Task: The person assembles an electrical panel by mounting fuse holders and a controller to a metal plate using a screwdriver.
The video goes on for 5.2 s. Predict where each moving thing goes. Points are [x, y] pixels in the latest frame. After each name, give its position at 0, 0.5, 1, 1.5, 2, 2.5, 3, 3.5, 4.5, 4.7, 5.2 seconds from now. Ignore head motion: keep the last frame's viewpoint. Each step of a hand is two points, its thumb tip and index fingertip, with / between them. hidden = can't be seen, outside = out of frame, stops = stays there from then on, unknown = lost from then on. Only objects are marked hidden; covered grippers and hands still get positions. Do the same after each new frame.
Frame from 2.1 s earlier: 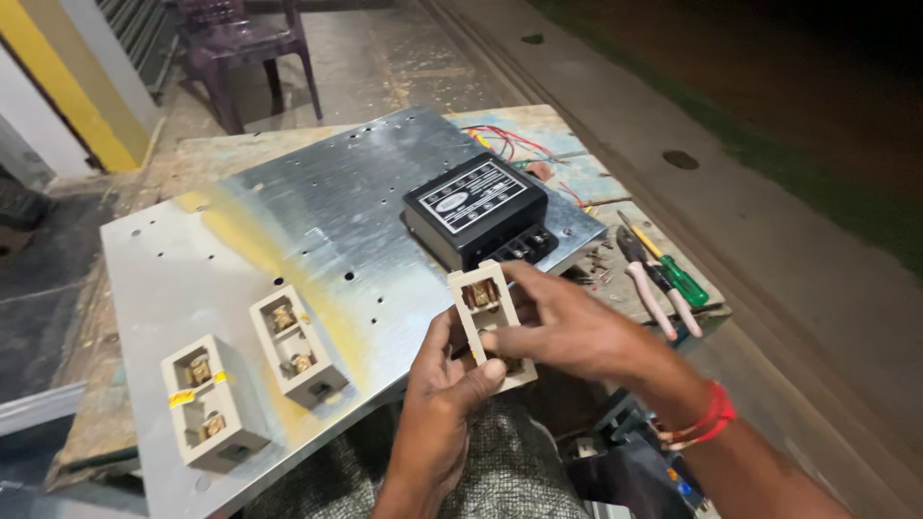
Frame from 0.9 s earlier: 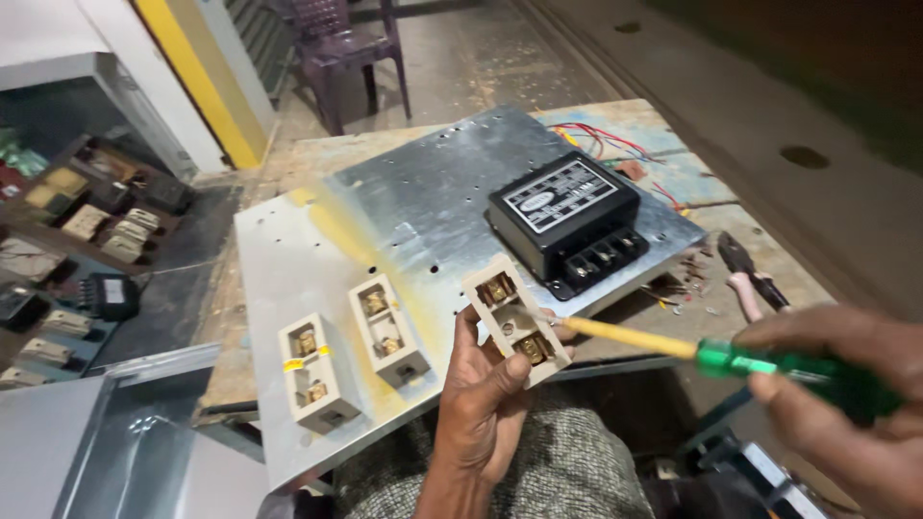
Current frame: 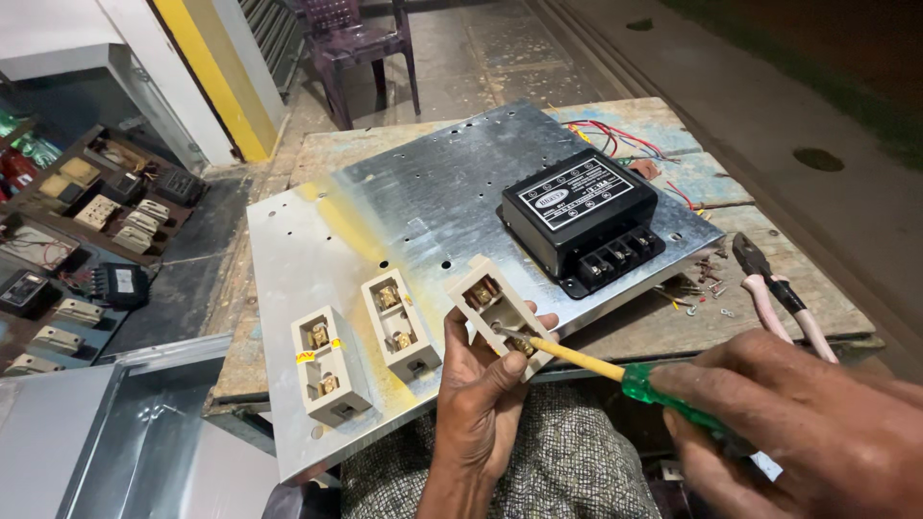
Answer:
white ceramic fuse holder: [500, 317] [485, 302] [461, 263] [469, 262] [478, 269] [477, 281] [491, 283] [491, 281] [479, 251] [468, 247] [475, 245]
green-handled screwdriver: [642, 382] [610, 388] [574, 347] [571, 335] [574, 337] [621, 323] [585, 319] [573, 271] [497, 231] [488, 226] [515, 214]
left hand: [525, 353]/[479, 290] [509, 342]/[462, 279] [480, 310]/[439, 241] [486, 305]/[449, 239] [492, 311]/[461, 243] [500, 303]/[475, 270] [515, 305]/[483, 272] [515, 305]/[488, 273] [471, 250]/[472, 258] [472, 234]/[486, 256] [438, 265]/[439, 218]
right hand: [677, 427]/[658, 378] [648, 427]/[627, 395] [611, 387]/[581, 330] [585, 356]/[576, 326] [593, 353]/[606, 340] [643, 358]/[636, 307] [605, 363]/[608, 316] [569, 286]/[573, 243] [500, 329]/[462, 184] [501, 291]/[454, 181] [492, 275]/[450, 208]

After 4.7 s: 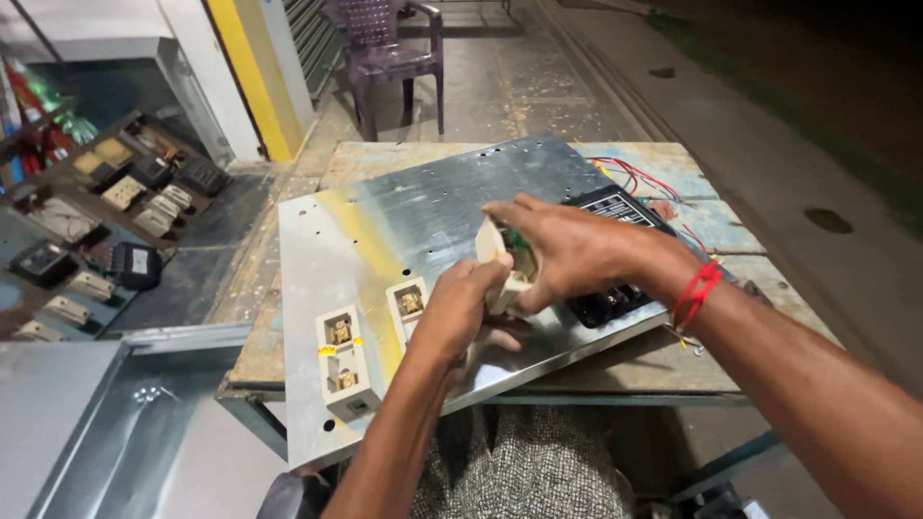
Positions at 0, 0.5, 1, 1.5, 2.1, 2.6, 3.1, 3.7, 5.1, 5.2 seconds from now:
white ceramic fuse holder: [499, 265] [503, 264] [506, 278] [503, 281] [503, 289] [504, 297] [506, 301] [502, 302] [497, 312] [501, 320]
green-handled screwdriver: [519, 248] [543, 240] [535, 250] [530, 255] [526, 262] [523, 272] [519, 273] [514, 281] [531, 245] [549, 200]
left hand: [505, 254]/[514, 276] [465, 280]/[469, 236] [475, 281]/[480, 259] [463, 282]/[477, 260] [460, 284]/[474, 274] [461, 279]/[467, 276] [458, 283]/[467, 277] [498, 361]/[477, 234] [504, 366]/[454, 273] [497, 380]/[455, 282]
right hand: [527, 310]/[491, 203] [519, 294]/[481, 228] [517, 306]/[484, 252] [520, 313]/[477, 254] [521, 322]/[476, 260] [523, 333]/[475, 263] [524, 334]/[479, 260] [524, 343]/[483, 255] [504, 275]/[486, 237] [525, 208]/[520, 208]

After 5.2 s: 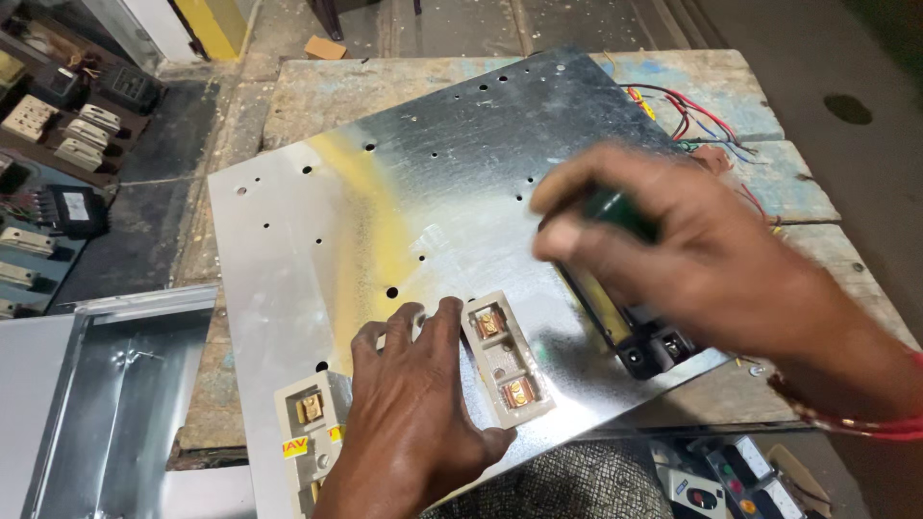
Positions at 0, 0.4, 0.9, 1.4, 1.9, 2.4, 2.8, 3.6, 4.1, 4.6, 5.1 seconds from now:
white ceramic fuse holder: [506, 359] [507, 354] [510, 357] [517, 357] [511, 360] [507, 356] [505, 361] [504, 358] [492, 365] [511, 339] [511, 345]
green-handled screwdriver: [594, 231] [642, 250] [562, 256] [556, 249] [489, 274] [460, 264] [485, 276] outside [827, 299] [874, 317] [833, 327]
left hand: [503, 446]/[441, 300] [513, 444]/[445, 295] [538, 425]/[463, 294] [519, 424]/[477, 295] [548, 433]/[477, 308] [543, 418]/[481, 309] [541, 427]/[466, 307] [518, 417]/[452, 291] [506, 413]/[466, 317] [557, 433]/[544, 371] [590, 461]/[575, 411]
right hand: [556, 247]/[543, 233] [788, 52]/[701, 147] [650, 147]/[604, 204] [655, 167]/[613, 210] [515, 203]/[509, 242] [473, 272]/[471, 248] [481, 299]/[460, 208] outside [808, 316]/[842, 301] [819, 396]/[818, 372] [801, 384]/[813, 377]

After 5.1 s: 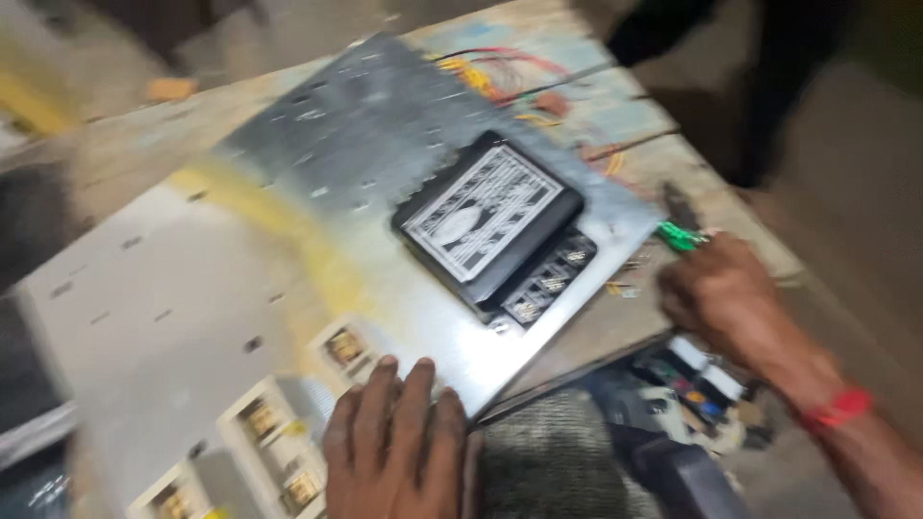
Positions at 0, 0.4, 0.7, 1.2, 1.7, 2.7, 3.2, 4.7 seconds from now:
white ceramic fuse holder: [350, 353] [350, 353] [350, 353] [373, 381] [369, 372] [352, 363] [294, 344] outside
metal plate with mounted components: [342, 281] [342, 281] [342, 281] [342, 281] [342, 281] [344, 288] [317, 276] [230, 83]
left hand: [475, 448]/[447, 405] [376, 457]/[335, 407] [381, 448]/[316, 364] [398, 460]/[348, 305] [448, 467]/[375, 371] [380, 465]/[360, 414] [319, 456]/[276, 371] [0, 85]/outside
right hand: [664, 298]/[672, 288] [692, 279]/[669, 271] [587, 371]/[579, 374] [486, 404]/[469, 395] [463, 427]/[435, 408] [437, 450]/[428, 419] [403, 361]/[387, 337] [232, 80]/[224, 71]

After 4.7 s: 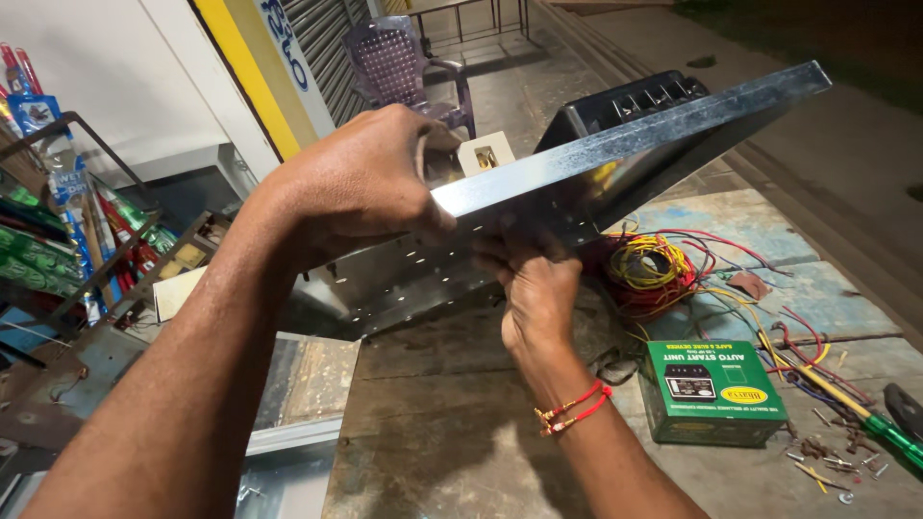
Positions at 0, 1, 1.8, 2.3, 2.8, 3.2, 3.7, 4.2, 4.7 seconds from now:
right hand: [509, 223]/[504, 217] [502, 226]/[503, 207] [513, 218]/[505, 209] [511, 214]/[494, 213] [516, 203]/[496, 219] [515, 206]/[502, 232] [524, 213]/[492, 236] [543, 226]/[505, 213] [534, 226]/[501, 220]

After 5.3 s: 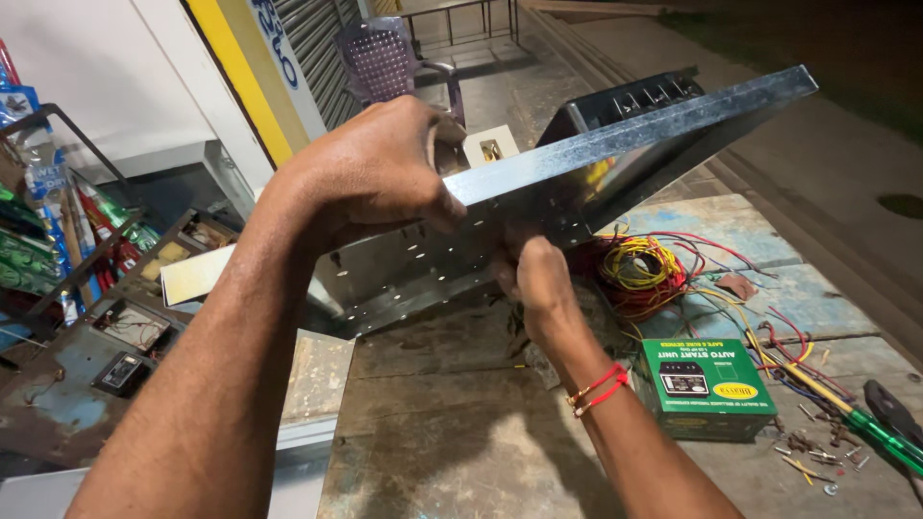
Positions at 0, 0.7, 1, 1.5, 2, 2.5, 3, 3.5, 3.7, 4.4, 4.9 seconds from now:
left hand: [446, 222]/[459, 151] [446, 222]/[462, 154] [450, 225]/[464, 161] [452, 225]/[465, 164] [449, 229]/[464, 172] [454, 222]/[467, 172] [458, 223]/[466, 173] [464, 226]/[466, 164] [461, 227]/[465, 166] [461, 229]/[466, 167] [461, 224]/[471, 171]
right hand: [532, 226]/[500, 230] [524, 262]/[517, 260] [508, 305]/[489, 280] [505, 294]/[485, 289] [518, 245]/[506, 223] [504, 229]/[498, 212] [501, 224]/[501, 208] [502, 238]/[499, 209] [503, 229]/[503, 210] [502, 247]/[495, 211] [499, 239]/[500, 209]

